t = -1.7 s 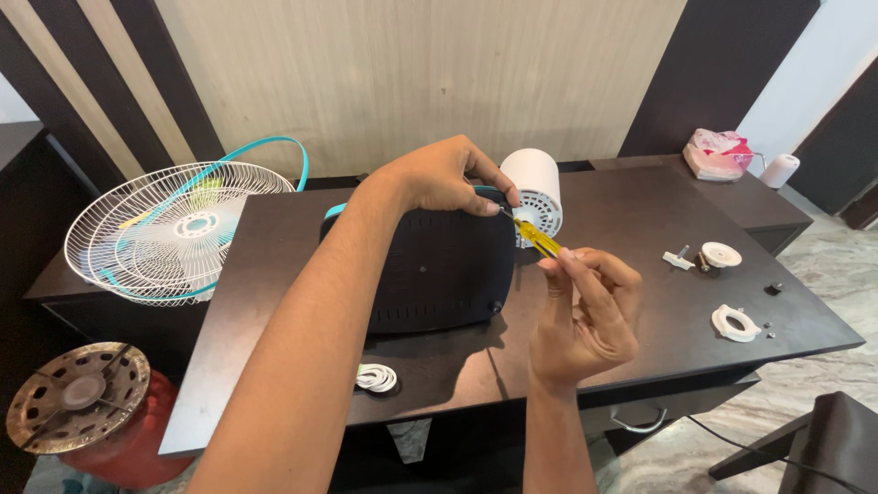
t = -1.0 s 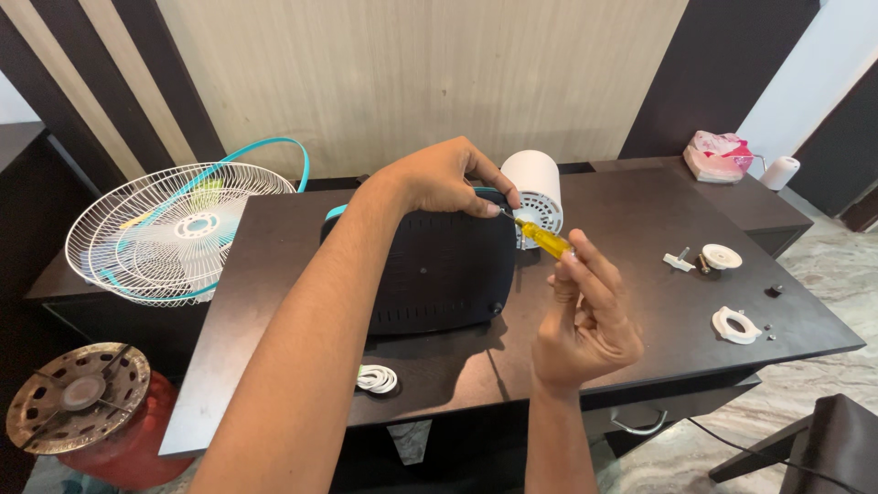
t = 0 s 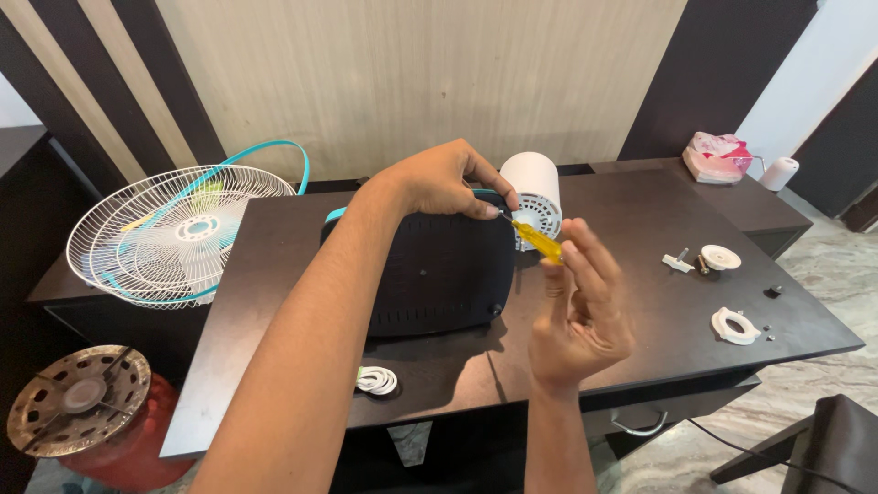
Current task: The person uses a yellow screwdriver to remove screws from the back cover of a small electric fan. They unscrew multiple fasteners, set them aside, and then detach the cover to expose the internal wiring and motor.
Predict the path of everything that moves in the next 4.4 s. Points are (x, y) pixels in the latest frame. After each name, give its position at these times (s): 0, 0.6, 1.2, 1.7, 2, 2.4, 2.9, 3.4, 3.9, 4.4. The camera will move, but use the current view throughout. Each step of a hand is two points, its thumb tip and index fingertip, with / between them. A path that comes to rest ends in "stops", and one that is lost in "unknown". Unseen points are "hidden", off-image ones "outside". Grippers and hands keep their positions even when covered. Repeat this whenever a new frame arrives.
yellow screwdriver: (538, 240) (544, 239) (574, 267) (522, 294) (519, 294) (514, 294) (506, 303) (510, 303) (527, 278) (530, 276)
small black rubber foot with screw: (502, 211) (502, 211) (502, 214) (504, 220) (502, 219) (500, 226) (506, 241) stops
left hand: (493, 221)/(517, 205) (493, 221)/(516, 206) (487, 228)/(516, 212) (491, 228)/(519, 207) (492, 231)/(518, 208) (489, 247)/(517, 226) (491, 255)/(518, 233) (501, 244)/(499, 235) stops
right hand: (548, 255)/(567, 240) (546, 259)/(568, 236) (615, 267)/(627, 236) (530, 246)/(513, 230) (525, 246)/(507, 222) (528, 241)/(502, 227) (510, 248)/(497, 238) (512, 249)/(504, 243) (497, 250)/(501, 244) (503, 247)/(503, 244)

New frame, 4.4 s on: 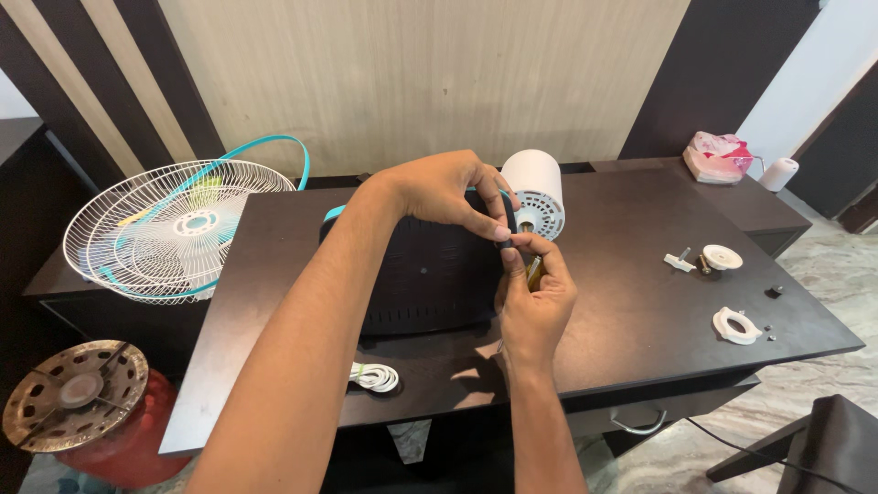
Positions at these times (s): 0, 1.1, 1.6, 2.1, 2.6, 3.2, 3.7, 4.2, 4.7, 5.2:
yellow screwdriver: (532, 274) (515, 296) (523, 294) (585, 300) hidden hidden (849, 290) (611, 308) (551, 334) (573, 320)
small black rubber foot with screw: (505, 243) (496, 249) (506, 242) (529, 289) (776, 286) (792, 309) stops
left hand: (499, 241)/(499, 233) (496, 252)/(496, 243) (506, 239)/(506, 228) (505, 243)/(504, 232) (507, 244)/(506, 234) (513, 246)/(512, 235) (521, 251)/(510, 238) (506, 253)/(504, 243) (513, 285)/(508, 277) (499, 328)/(496, 314)
right hand: (505, 245)/(505, 242) (493, 252)/(495, 254) (501, 255)/(502, 253) (537, 295)/(540, 283) (780, 282)/(788, 275) (797, 309)/(798, 303) (802, 285)/(826, 259) (599, 290)/(587, 287) (586, 296)/(556, 318) (608, 304)/(577, 312)

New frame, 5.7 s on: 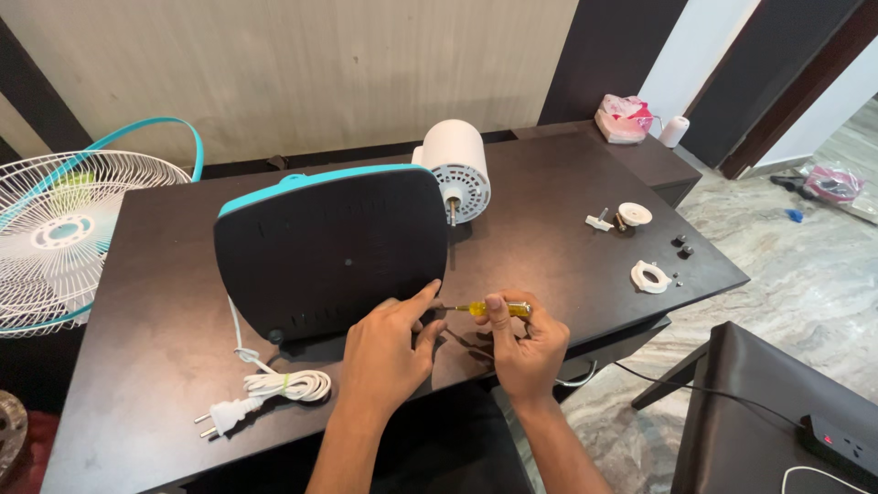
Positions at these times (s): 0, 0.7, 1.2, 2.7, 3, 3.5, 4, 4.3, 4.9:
yellow screwdriver: (487, 309) (492, 304) (490, 305) (476, 318) (476, 322) (474, 315) stops
left hand: (440, 329)/(435, 283) (436, 322)/(434, 285) (437, 324)/(434, 287) (435, 325)/(427, 289) (436, 324)/(430, 293) (413, 175)/(385, 150) (424, 188)/(378, 177) (423, 187)/(374, 180) (421, 186)/(371, 179)
right hand: (492, 298)/(489, 299) (498, 295)/(492, 294) (485, 303)/(486, 292) (458, 321)/(471, 306) (454, 322)/(467, 307) (459, 321)/(483, 301) (465, 316)/(472, 304) (478, 318)/(464, 305) (463, 327)/(482, 303)

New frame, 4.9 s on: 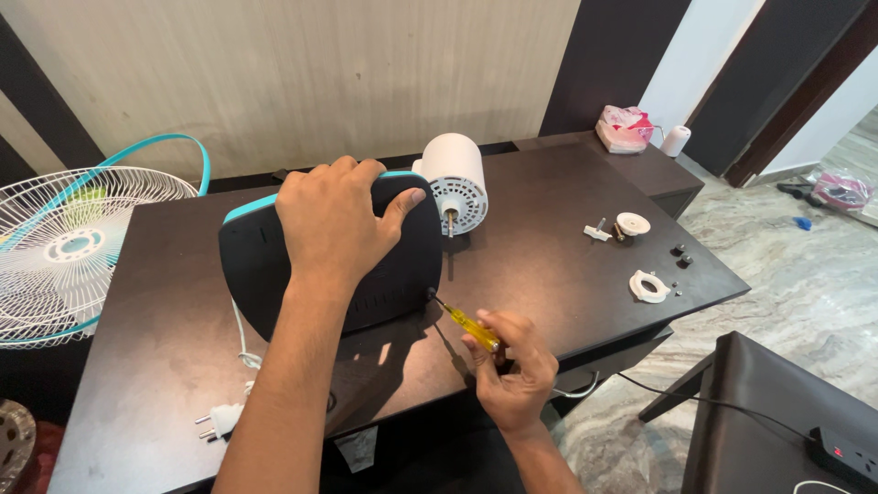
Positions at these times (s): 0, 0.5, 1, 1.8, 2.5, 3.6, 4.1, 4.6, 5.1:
yellow screwdriver: (471, 327) (473, 319) (472, 320) (473, 319) (475, 317) (509, 332) (504, 323) (490, 313) (488, 314)
right hand: (464, 335)/(482, 312) (474, 333)/(487, 313) (484, 331)/(489, 310) (482, 334)/(495, 312) (487, 334)/(499, 316) (507, 275)/(494, 281) (490, 259)/(478, 285) (451, 293)/(444, 283) (445, 296)/(440, 295)

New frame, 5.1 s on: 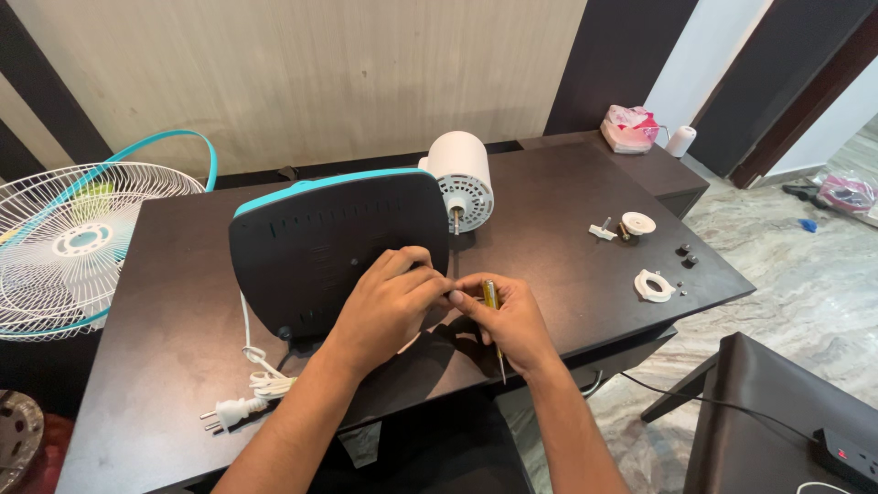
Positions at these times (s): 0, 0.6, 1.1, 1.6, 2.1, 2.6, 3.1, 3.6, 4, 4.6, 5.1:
yellow screwdriver: (494, 313) (494, 320) (489, 320) (492, 320) (498, 314) (493, 308) (631, 264) (732, 239) (744, 230) (549, 294) (478, 332)
small black rubber foot with screw: (449, 295) (450, 299) (452, 298) (448, 303) (452, 298) (452, 301) (600, 255) (715, 249) (703, 255) stops
left hand: (447, 299)/(448, 285) (437, 302)/(441, 290) (438, 310)/(449, 298) (449, 310)/(439, 293) (449, 307)/(441, 291) (456, 318)/(445, 294) (463, 325)/(446, 301) (461, 324)/(448, 300) (458, 323)/(449, 301) (409, 279)/(388, 275) (300, 306)/(279, 331)
right hand: (451, 295)/(447, 293) (455, 301)/(448, 302) (457, 291)/(446, 313) (449, 310)/(444, 305) (458, 300)/(456, 292) (456, 294)/(457, 302) (615, 251)/(606, 259) (717, 245)/(719, 243) (716, 222)/(728, 222) (601, 232)/(513, 247) (519, 270)/(442, 297)

